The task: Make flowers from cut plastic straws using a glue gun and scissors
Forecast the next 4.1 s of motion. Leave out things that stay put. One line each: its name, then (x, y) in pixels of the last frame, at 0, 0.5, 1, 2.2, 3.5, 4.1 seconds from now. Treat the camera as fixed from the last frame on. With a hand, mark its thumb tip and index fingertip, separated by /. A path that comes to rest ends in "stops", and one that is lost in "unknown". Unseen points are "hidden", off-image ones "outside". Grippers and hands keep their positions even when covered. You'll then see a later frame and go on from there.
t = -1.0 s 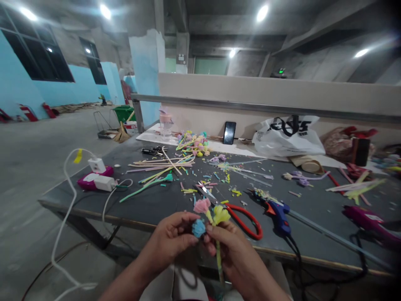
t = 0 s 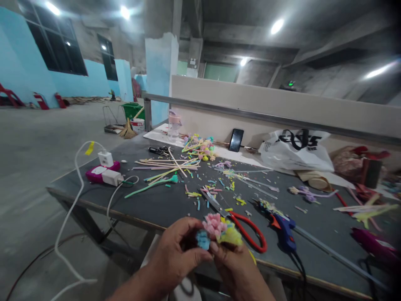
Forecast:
pink, blue and yellow straw flower bunch: (216, 233) (217, 233) (211, 233) (218, 235) (210, 243) (210, 259)
left hand: (209, 258)/(207, 235) (206, 248)/(211, 239) (204, 250)/(212, 237) (204, 254)/(208, 231) (196, 272)/(199, 243) (206, 267)/(208, 255)
right hand: (211, 245)/(211, 232) (211, 243)/(210, 243) (211, 247)/(211, 253) unknown

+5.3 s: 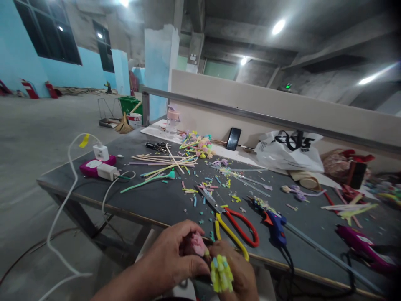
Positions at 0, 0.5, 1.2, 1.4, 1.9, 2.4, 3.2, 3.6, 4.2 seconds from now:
pink, blue and yellow straw flower bunch: (209, 261) (214, 255) (211, 262) (215, 254) (213, 227) (207, 230) (202, 246) (202, 248) (202, 259)
left hand: (205, 271)/(203, 238) (206, 258)/(207, 238) (210, 265)/(211, 261) (206, 268)/(212, 228) (199, 225)/(202, 222) (194, 221)/(198, 218) (200, 226)/(199, 231) (198, 228)/(201, 225) (209, 274)/(202, 264)
right hand: (212, 267)/(207, 267) (208, 260)/(210, 262) (208, 259)/(205, 270) (212, 253)/(208, 261) (216, 237)/(211, 236) (208, 233)/(200, 235) (206, 255)/(198, 255) (205, 254)/(200, 262) (196, 262)/(204, 283)

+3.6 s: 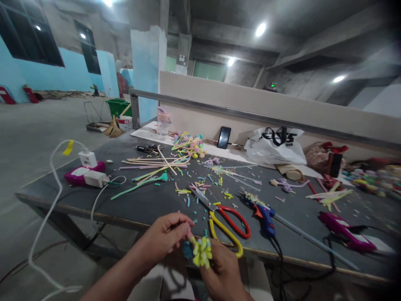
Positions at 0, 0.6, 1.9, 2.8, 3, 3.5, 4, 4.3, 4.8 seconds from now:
pink, blue and yellow straw flower bunch: (195, 246) (196, 257) (197, 221) (187, 231) (186, 232) (187, 233) (188, 235) stops
left hand: (190, 227)/(194, 224) (202, 270)/(195, 262) (192, 242)/(190, 246) (193, 238)/(187, 237) (192, 237)/(186, 237) (195, 242)/(185, 238) (194, 242)/(191, 244) (194, 246)/(188, 248) (194, 243)/(187, 248)
right hand: (199, 252)/(194, 260) (190, 260)/(198, 280) (202, 229)/(193, 214) (196, 240)/(197, 239) (197, 243)/(196, 241) (198, 244)/(195, 237) (198, 254)/(193, 240) (201, 252)/(194, 247) (195, 253)/(190, 239)

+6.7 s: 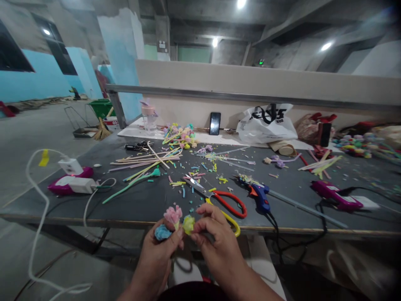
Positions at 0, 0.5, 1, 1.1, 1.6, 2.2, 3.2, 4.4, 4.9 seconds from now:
pink, blue and yellow straw flower bunch: (175, 226) (175, 227) (175, 236) (175, 236) (176, 230) (177, 229) (175, 231) stops
left hand: (184, 228)/(174, 234) (182, 230)/(176, 230) (183, 239)/(177, 233) (185, 240)/(179, 235) (186, 237)/(186, 230) (185, 237)/(183, 236) (182, 238)/(185, 235) (178, 232)/(174, 227) (179, 232)/(174, 224)
right hand: (196, 232)/(194, 236) (193, 234)/(193, 218) (189, 234)/(187, 231) (189, 233)/(190, 234) (185, 252)/(180, 230) (185, 250)/(180, 229) (189, 255)/(186, 227) (189, 229)/(193, 239) (191, 228)/(193, 239)

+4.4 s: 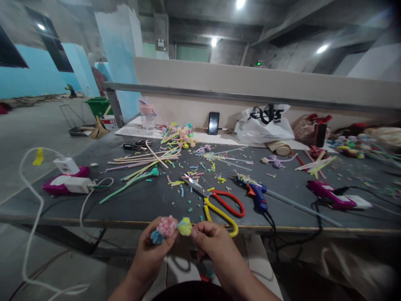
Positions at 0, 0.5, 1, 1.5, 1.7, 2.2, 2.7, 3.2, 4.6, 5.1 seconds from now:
pink, blue and yellow straw flower bunch: (170, 229) (172, 228) (178, 239) (179, 242) (179, 242) (181, 241) (186, 237) (185, 240) hidden hidden
left hand: (177, 232)/(173, 226) (178, 231)/(172, 224) (186, 243)/(188, 234) (184, 243)/(190, 239) (183, 244)/(189, 239) (178, 244)/(189, 244) (190, 246)/(192, 239) (185, 241)/(195, 236) unknown
right hand: (188, 229)/(192, 239) (190, 228)/(192, 239) (194, 237)/(189, 236) (194, 240)/(190, 243) (193, 241)/(187, 239) (195, 237)/(194, 243) (198, 230)/(199, 237) (197, 234)/(198, 242) (260, 143)/(260, 135) unknown

